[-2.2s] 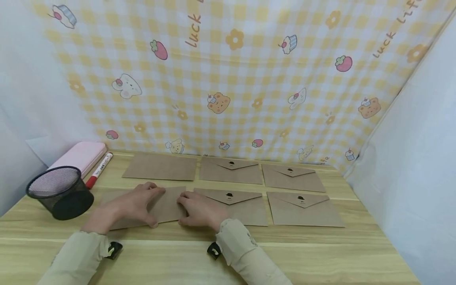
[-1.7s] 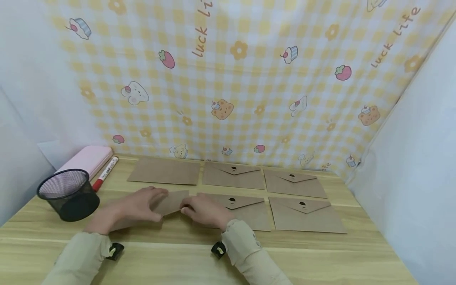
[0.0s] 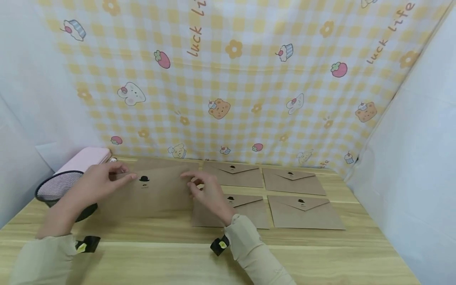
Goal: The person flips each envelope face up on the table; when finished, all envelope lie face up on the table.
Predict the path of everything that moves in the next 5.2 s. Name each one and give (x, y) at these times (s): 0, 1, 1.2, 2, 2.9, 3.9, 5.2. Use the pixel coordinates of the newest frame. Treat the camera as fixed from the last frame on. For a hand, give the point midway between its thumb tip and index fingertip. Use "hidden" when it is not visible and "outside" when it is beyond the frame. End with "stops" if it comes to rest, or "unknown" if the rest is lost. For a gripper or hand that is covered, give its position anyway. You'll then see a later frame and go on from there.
brown paper envelope: (145, 192) (148, 202) (147, 204) (147, 205) (148, 212) stops
left hand: (129, 177) (127, 187) (128, 188) (141, 195) (148, 207) (148, 199) (156, 176)
right hand: (180, 182) (180, 196) (180, 197) (180, 201) (181, 209) (182, 204) (182, 180)

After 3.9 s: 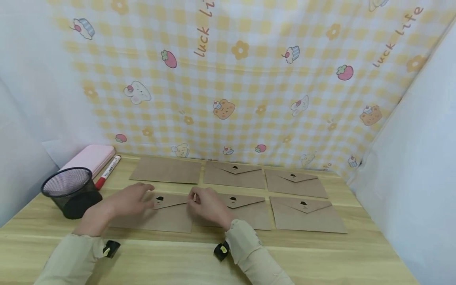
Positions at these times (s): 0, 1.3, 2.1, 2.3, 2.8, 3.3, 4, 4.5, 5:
brown paper envelope: (167, 170) (168, 169) (170, 168) (170, 169) (169, 169) (170, 170) (168, 158) (171, 156) (164, 157)
left hand: (152, 197) (159, 175) (159, 169) (155, 167) (152, 167) (147, 167) (130, 147) (138, 146) (130, 150)
right hand: (185, 203) (185, 179) (190, 170) (192, 164) (188, 169) (193, 171) (198, 159) (203, 154) (187, 169)

